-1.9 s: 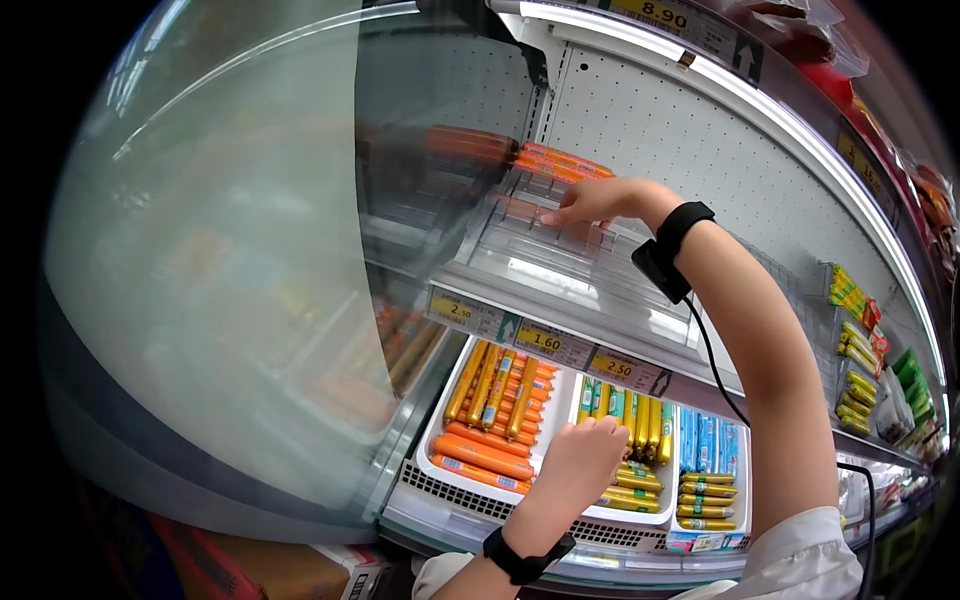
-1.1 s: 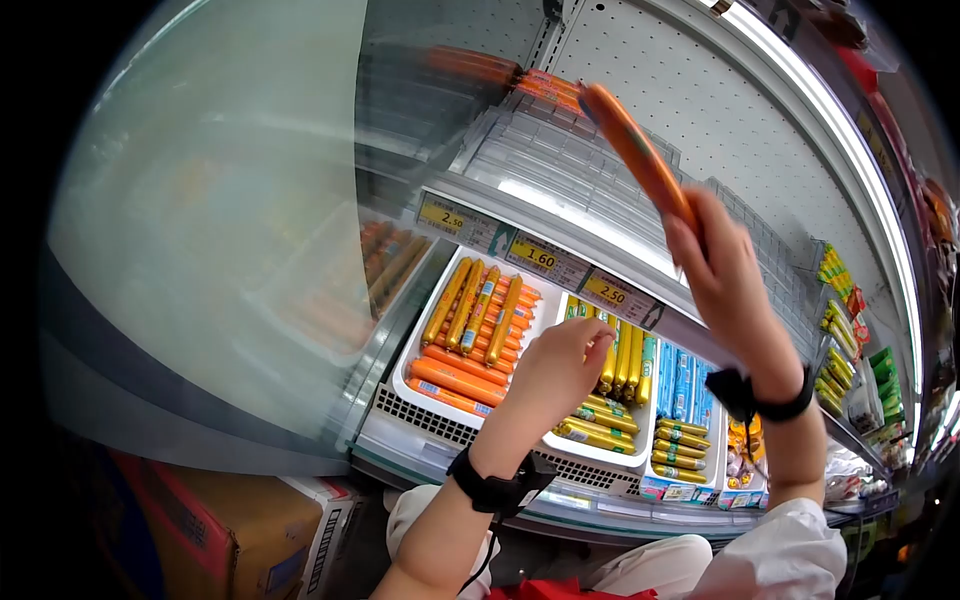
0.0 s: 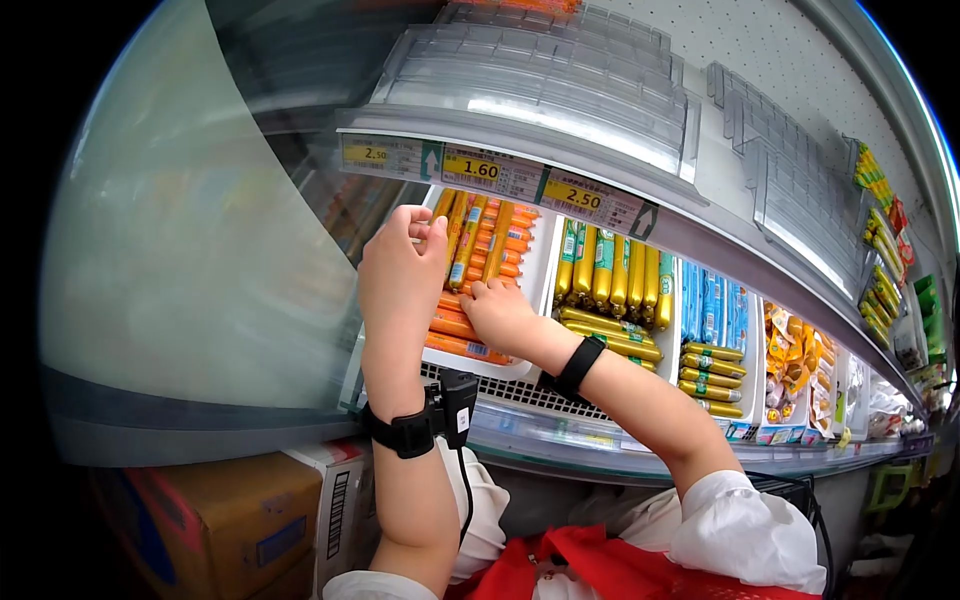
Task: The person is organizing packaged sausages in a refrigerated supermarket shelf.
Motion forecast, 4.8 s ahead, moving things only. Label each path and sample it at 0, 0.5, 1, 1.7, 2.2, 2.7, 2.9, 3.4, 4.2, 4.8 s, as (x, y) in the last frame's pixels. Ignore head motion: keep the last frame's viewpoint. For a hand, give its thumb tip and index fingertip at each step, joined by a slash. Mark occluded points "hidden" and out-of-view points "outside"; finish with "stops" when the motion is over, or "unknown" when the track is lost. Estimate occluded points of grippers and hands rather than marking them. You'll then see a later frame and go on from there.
bunch of golden sausage sticks: (470, 240) (460, 237) (460, 246) (465, 228) (459, 216) (497, 212) (517, 230) (679, 320) (707, 304) (709, 308)
left hand: (440, 217)/(428, 219) (436, 215)/(426, 210) (454, 215)/(442, 210) (456, 217)/(446, 213) (451, 216)/(441, 217) (448, 213)/(438, 215) (460, 243)/(441, 242) (490, 265)/(470, 248) (506, 276)/(488, 258) (500, 269)/(484, 251)
right hand: (484, 316)/(465, 297) (465, 263)/(477, 245) (462, 244)/(432, 226) (479, 233)/(476, 206) (482, 230)/(481, 204) (480, 214)/(483, 202) (484, 201)/(485, 199) (670, 316)/(670, 306) (712, 321)/(734, 282) (723, 327)/(730, 293)

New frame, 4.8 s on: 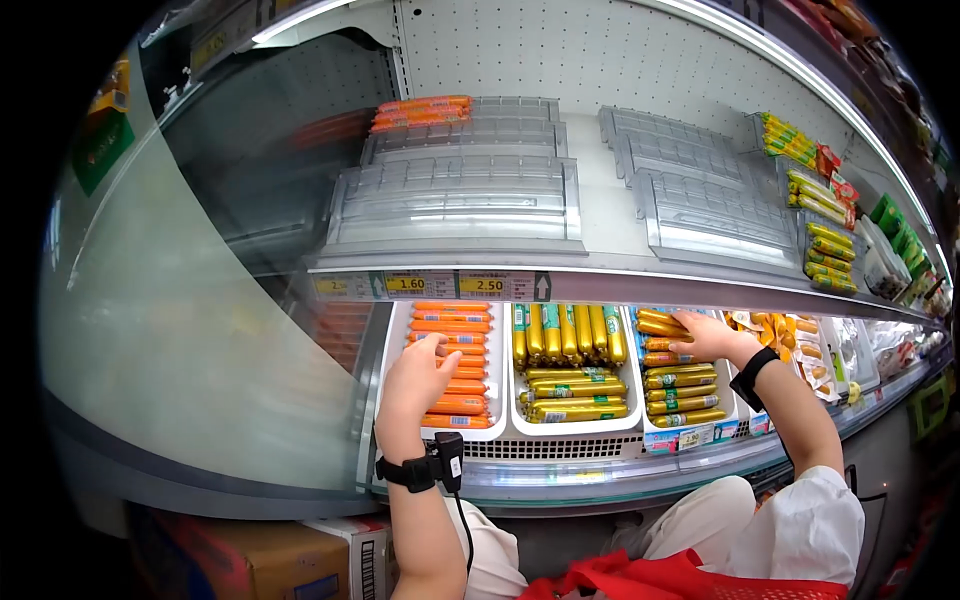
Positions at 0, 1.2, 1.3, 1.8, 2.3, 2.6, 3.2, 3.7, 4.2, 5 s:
orange sausage stick: (459, 387) (459, 387) (459, 387) (459, 387) (459, 387) (459, 387) (459, 387) (459, 387) (440, 389) (496, 364)
left hand: (454, 351)/(441, 340) (448, 359)/(436, 353) (456, 358)/(441, 353) (450, 358)/(438, 349) (447, 358)/(437, 344) (446, 358)/(436, 343) (440, 359)/(429, 347) (448, 432)/(441, 423) (457, 406)/(457, 389) (461, 372)/(456, 356)
right hand: (675, 344)/(675, 311) (416, 141)/(433, 110) (416, 140)/(433, 111) (442, 95)/(467, 78) (462, 98)/(460, 92) (465, 89)/(459, 88) (420, 155)/(414, 143) (576, 479)/(562, 460) (548, 415)/(537, 417) (576, 424)/(565, 409)

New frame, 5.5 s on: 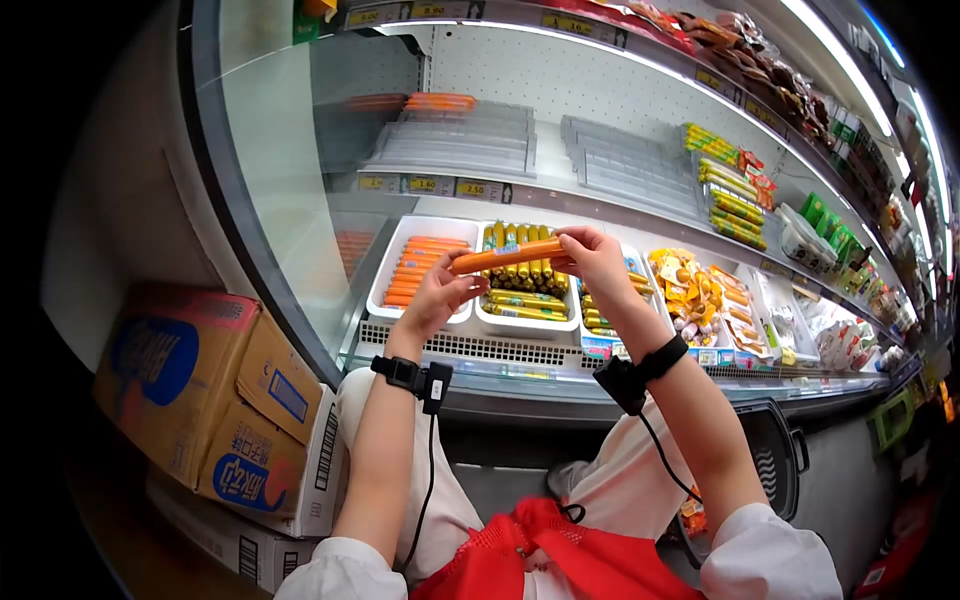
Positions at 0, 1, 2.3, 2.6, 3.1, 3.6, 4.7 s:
orange sausage stick: (510, 255) (434, 228) (404, 158) (403, 157) (411, 157) stops
orange sausage stick: hidden hidden (412, 277) (412, 277) (416, 299) (428, 243) (428, 243)
left hand: (471, 274)/(471, 247) (395, 209)/(401, 200) (365, 210)/(374, 208) (364, 210)/(372, 208) (369, 213)/(376, 211) (367, 219)/(376, 220) (398, 231)/(402, 226)
right hand: (563, 232)/(555, 232) (469, 230)/(468, 224) (434, 155)/(428, 148) (427, 149)/(424, 142) (445, 287)/(442, 289) (436, 233)/(440, 231) (455, 252)/(461, 242)

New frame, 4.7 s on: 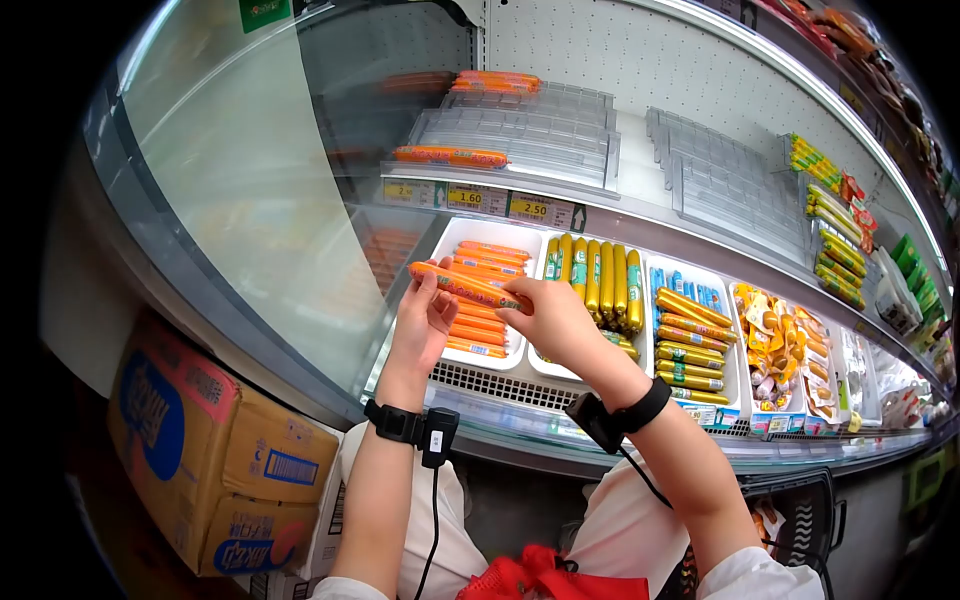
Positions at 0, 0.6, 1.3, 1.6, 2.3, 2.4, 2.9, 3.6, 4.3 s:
orange sausage stick: (465, 286) (441, 132) (441, 141) (445, 142) (457, 140) stops
orange sausage stick: hidden (450, 330) (450, 330) (450, 330) (462, 332) (461, 331) (461, 280) (468, 247) (441, 241)
left hand: (426, 267)/(433, 256) (406, 244)/(413, 237) (361, 230)/(369, 225) (374, 230)/(382, 225) (370, 235)/(376, 232) (370, 234)/(377, 231) (376, 235)/(386, 231) (431, 238)/(437, 234) (398, 235)/(405, 233)
right hand: (502, 304)/(511, 287) (475, 136)/(487, 132) (490, 139)/(487, 139) (491, 140)/(484, 135) (487, 329)/(490, 324) (484, 338)/(491, 334) (483, 295)/(497, 283) (500, 250)/(510, 224) (448, 153)/(462, 160)

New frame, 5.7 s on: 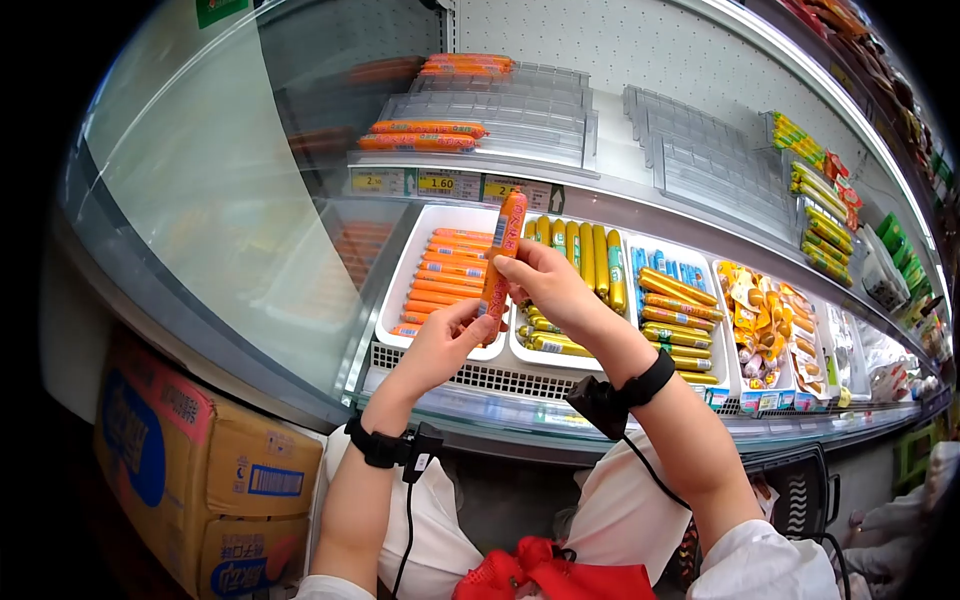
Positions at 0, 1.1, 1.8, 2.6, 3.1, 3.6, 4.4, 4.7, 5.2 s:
orange sausage stick: (502, 262) (431, 174) (432, 128) (421, 142) (411, 143) (411, 143) (402, 143) (412, 144) (412, 144)
left hand: (497, 318)/(501, 308) (447, 254)/(453, 239) (423, 227)/(438, 223) (439, 230)/(454, 226) stops
right hand: (497, 252)/(488, 258) (480, 211)/(485, 196) (477, 120)/(475, 112) (473, 124)/(464, 118) (433, 150)/(452, 138) (434, 134)/(442, 127) (419, 135)/(396, 131) (457, 124)/(453, 121) (472, 115)/(485, 125)

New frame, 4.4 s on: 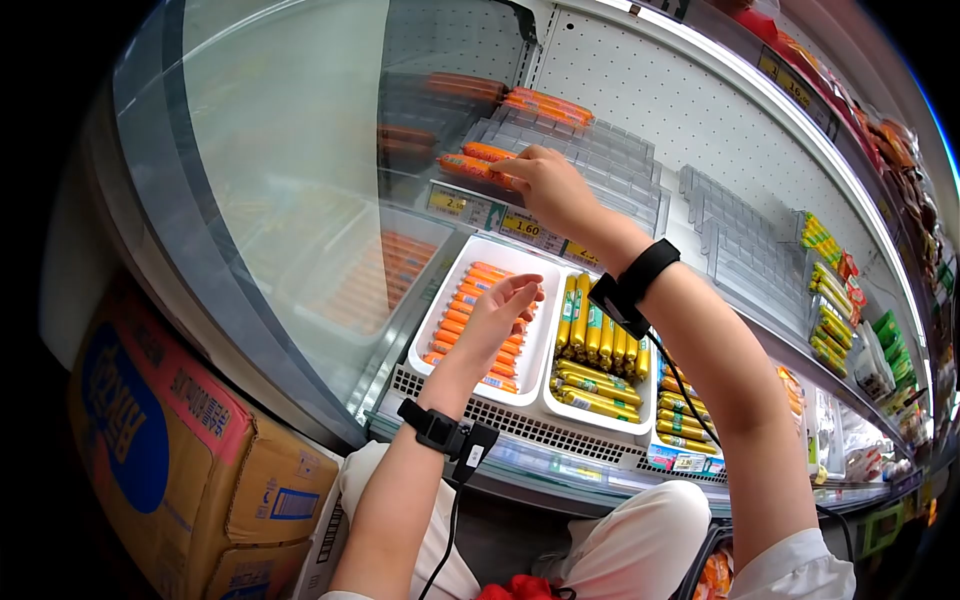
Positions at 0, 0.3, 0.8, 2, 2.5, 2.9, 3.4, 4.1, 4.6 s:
orange sausage stick: (492, 154) (513, 160) stops
orange sausage stick: (489, 379) (489, 379) (489, 379) (489, 379) (470, 371) (480, 341) (530, 301) (565, 301) (515, 294)
left hand: (539, 280)/(541, 279) (539, 283)/(544, 281) (533, 279)/(540, 274) (443, 254)/(450, 250) (423, 249)/(429, 244) (432, 251)/(436, 247) (490, 273)/(495, 273) (515, 302)/(515, 290) (538, 311)/(533, 297)
right hand: (520, 174)/(497, 162) (553, 172)/(545, 167) (567, 168)/(574, 180) (513, 280)/(509, 273) (485, 381)/(499, 378) (508, 342)/(515, 328) (562, 315)/(564, 291) (577, 295)/(597, 266) (540, 315)/(551, 285)

